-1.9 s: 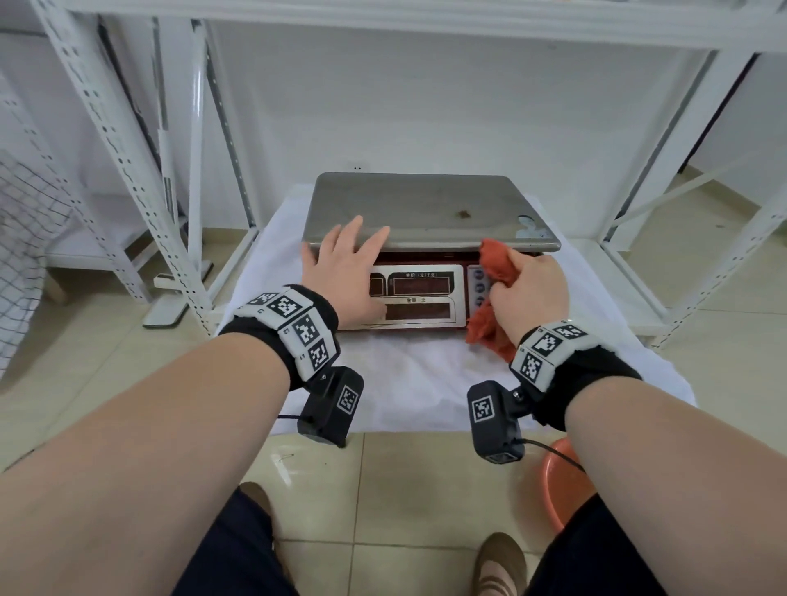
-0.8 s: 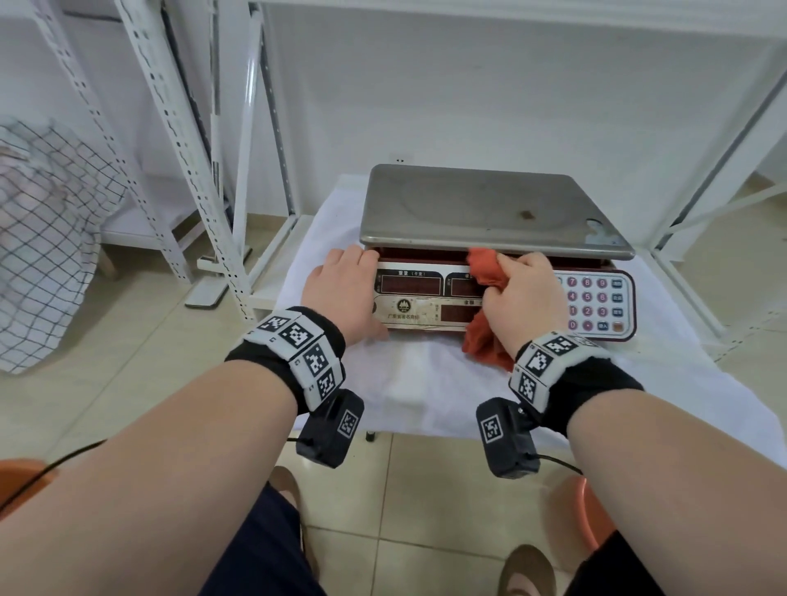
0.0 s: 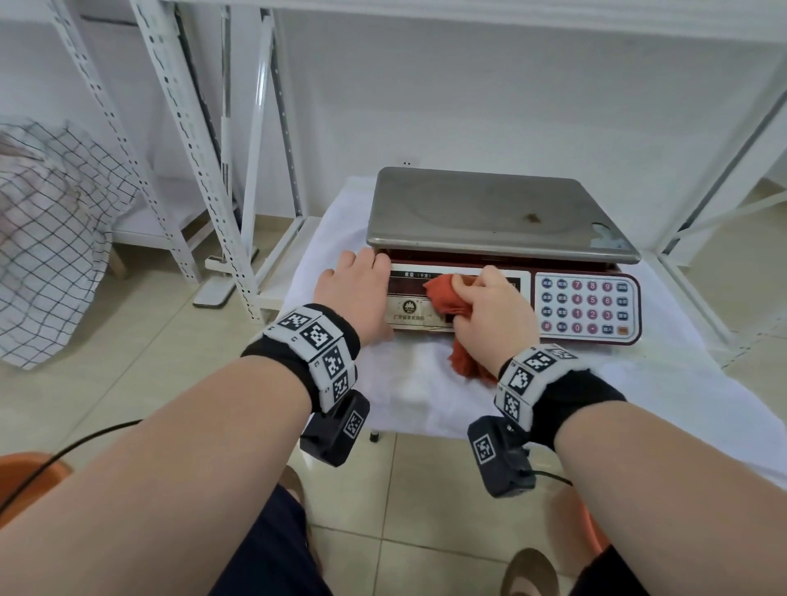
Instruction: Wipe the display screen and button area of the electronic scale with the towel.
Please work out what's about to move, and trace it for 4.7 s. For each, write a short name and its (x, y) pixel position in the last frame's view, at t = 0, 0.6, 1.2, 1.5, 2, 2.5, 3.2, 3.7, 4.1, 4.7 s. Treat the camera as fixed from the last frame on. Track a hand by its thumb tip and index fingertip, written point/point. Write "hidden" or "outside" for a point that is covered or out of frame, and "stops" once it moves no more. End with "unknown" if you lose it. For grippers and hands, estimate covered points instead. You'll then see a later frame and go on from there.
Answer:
red-orange towel: (453, 307) (465, 316) (493, 312) (486, 330) (489, 329) (487, 317) (430, 314) (422, 301) (423, 289) (409, 304)
right hand: (463, 303)/(451, 279) (469, 306)/(441, 289) (499, 301)/(483, 284) (492, 322)/(465, 308) (494, 321)/(467, 307) (495, 297)/(485, 274) (446, 315)/(433, 289) (436, 307)/(419, 279) (429, 295)/(421, 272) (425, 304)/(403, 285)

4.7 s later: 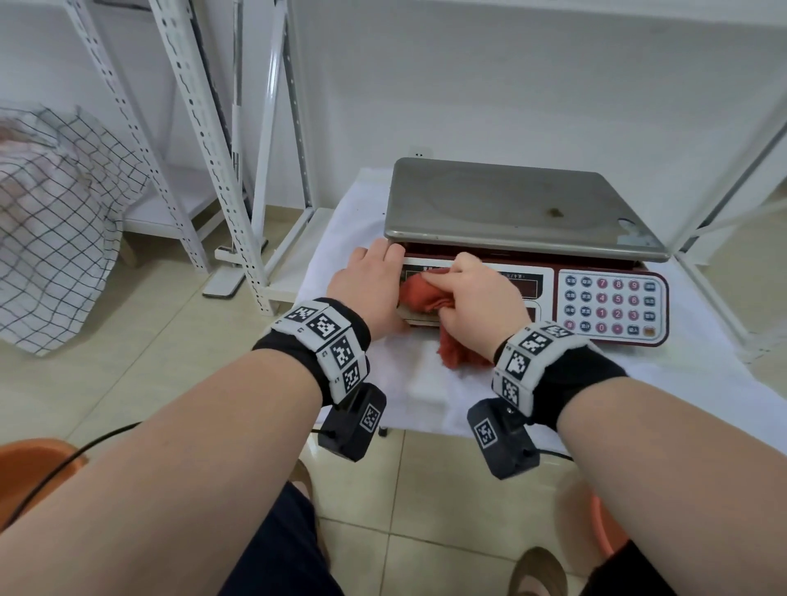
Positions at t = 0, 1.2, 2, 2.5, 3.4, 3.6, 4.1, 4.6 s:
red-orange towel: (427, 300) (394, 292) (378, 300) (382, 317) (417, 332) (446, 323) (409, 304) (408, 330)
left hand: (412, 330)/(397, 264) (352, 294)/(361, 258) (332, 304)/(352, 285) (336, 299)/(354, 283) (353, 287)/(371, 266) (393, 309)/(422, 267) (384, 284)/(399, 274) (436, 327)/(433, 312)
right hand: (444, 300)/(420, 280) (409, 292)/(387, 276) (386, 296)/(364, 297) (396, 311)/(364, 309) (428, 317)/(388, 316) (423, 305)/(424, 272) (433, 323)/(419, 289) (419, 287)/(410, 253)

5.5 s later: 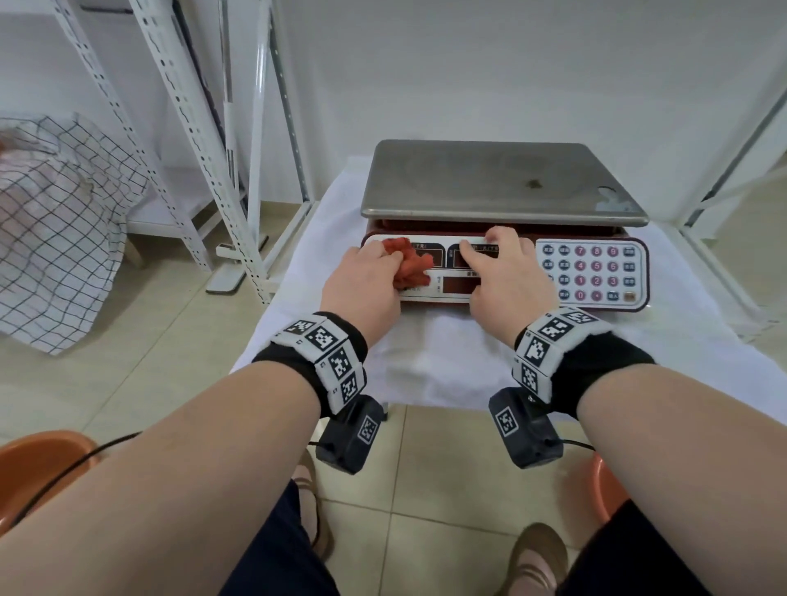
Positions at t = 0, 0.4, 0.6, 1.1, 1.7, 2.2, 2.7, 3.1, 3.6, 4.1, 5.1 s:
red-orange towel: (407, 265) (407, 279) (403, 266) (418, 273) (441, 281) (470, 284) (500, 261) (491, 277) (552, 267) (497, 310) (354, 284)
left hand: (387, 283)/(402, 259) (383, 287)/(405, 269) (378, 282)/(391, 256) (388, 284)/(410, 260) (416, 284)/(430, 266) (448, 287)/(455, 263) (476, 272)/(478, 253) (464, 274)/(474, 264) (524, 268)/(536, 260) (479, 298)/(504, 299) (350, 277)/(365, 284)
right hand: (485, 285)/(464, 240) (501, 268)/(485, 231) (505, 274)/(486, 241) (518, 277)/(495, 246) (534, 271)/(517, 251) (544, 280)/(526, 256) (565, 284)/(550, 259) (582, 278)/(560, 252) (599, 280)/(575, 255) (573, 281)/(551, 253) (477, 273)/(451, 248)

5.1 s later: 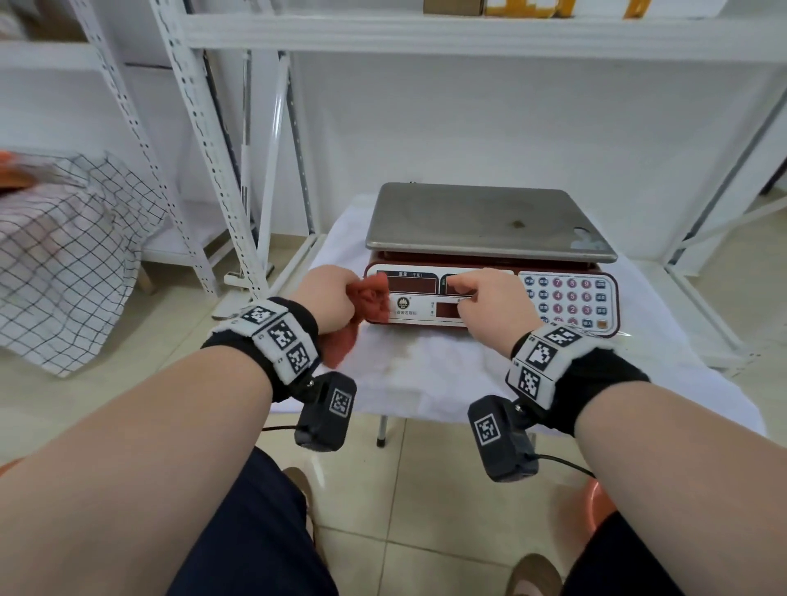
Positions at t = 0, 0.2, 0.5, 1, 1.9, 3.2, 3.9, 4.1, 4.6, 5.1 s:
red-orange towel: (359, 307) (380, 300) (435, 299) (606, 293) (726, 300) outside outside outside outside outside
left hand: (356, 301)/(369, 307) (384, 296)/(394, 280) (436, 282)/(449, 273) (622, 275)/(629, 267) (742, 277)/(733, 277) outside outside outside outside/(763, 308) outside
right hand: (468, 299)/(445, 278) (455, 296)/(440, 282) (461, 292)/(448, 309) (624, 284)/(643, 291) outside/(781, 297) outside outside outside outside outside

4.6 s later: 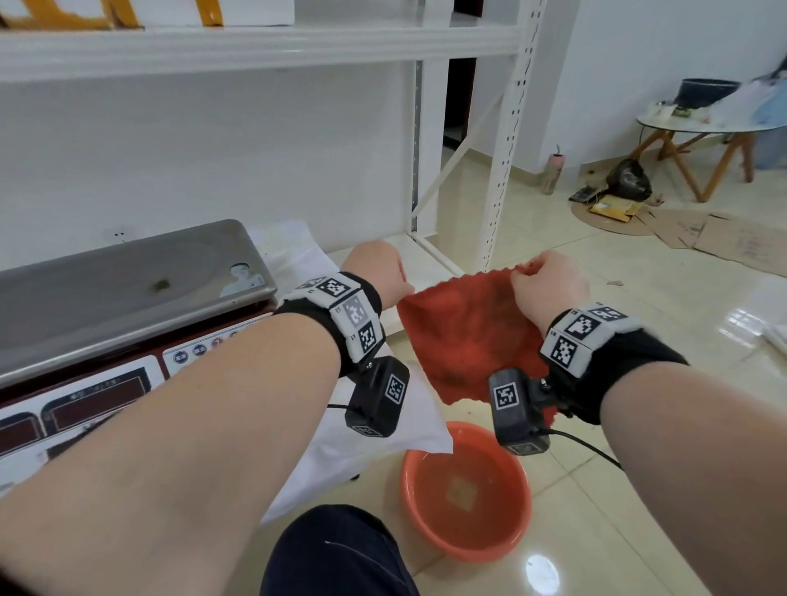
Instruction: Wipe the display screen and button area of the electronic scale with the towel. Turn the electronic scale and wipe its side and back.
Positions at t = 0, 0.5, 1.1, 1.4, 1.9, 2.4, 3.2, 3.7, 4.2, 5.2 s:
red-orange towel: (473, 332) (467, 332) (464, 286) (420, 271) (300, 315) (193, 343) (321, 327) (274, 356) (243, 334) outside
left hand: (415, 286)/(403, 292) (442, 274)/(445, 283) (459, 228)/(469, 210) (373, 191)/(387, 178) (252, 274)/(269, 239) (138, 307)/(145, 299) (161, 303)/(166, 278) (130, 355)/(158, 316) (125, 356)/(153, 316) outside
right hand: (520, 267)/(521, 269) (506, 258)/(500, 281) (478, 247)/(489, 255) (443, 223)/(429, 236) (295, 270)/(351, 224) (176, 302)/(197, 301) (296, 288)/(293, 294) (254, 322)/(266, 301) (238, 310)/(220, 292) outside

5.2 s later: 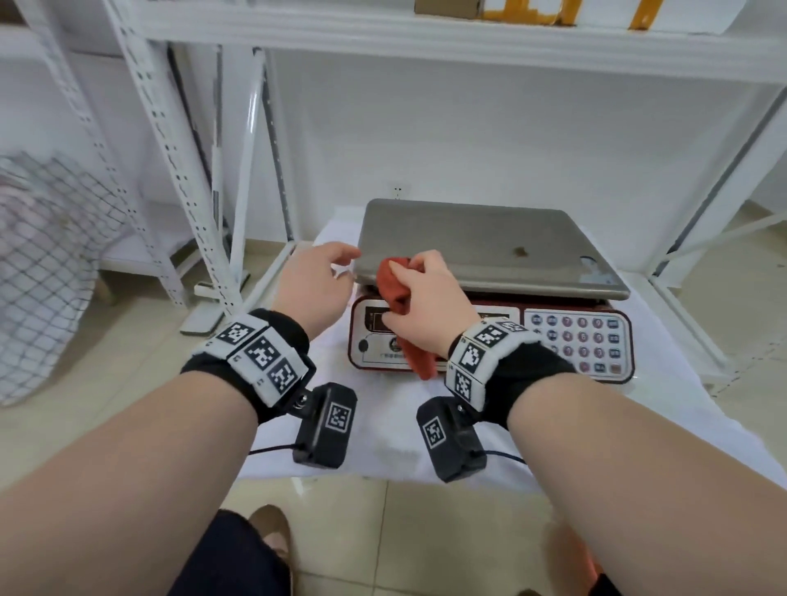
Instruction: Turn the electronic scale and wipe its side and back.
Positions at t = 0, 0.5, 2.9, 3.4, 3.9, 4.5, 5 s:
red-orange towel: (398, 305) (364, 317) (354, 268) (362, 255) (355, 248) (341, 288) (360, 306)
electronic scale with steel pan: (489, 283) (489, 283) (502, 301) (494, 301) (477, 292) (447, 267) (464, 278)
left hand: (345, 269)/(357, 247) (327, 297)/(352, 264) (360, 236)/(357, 245) (390, 221)/(387, 230) (383, 226)/(380, 238) (350, 237)/(357, 251) (372, 261)/(370, 280)
right hand: (387, 312)/(389, 277) (377, 299)/(383, 258) (572, 281)/(582, 350) (593, 300)/(585, 329) (580, 294)/(597, 300) (539, 214)/(523, 234) (537, 229)/(530, 250)

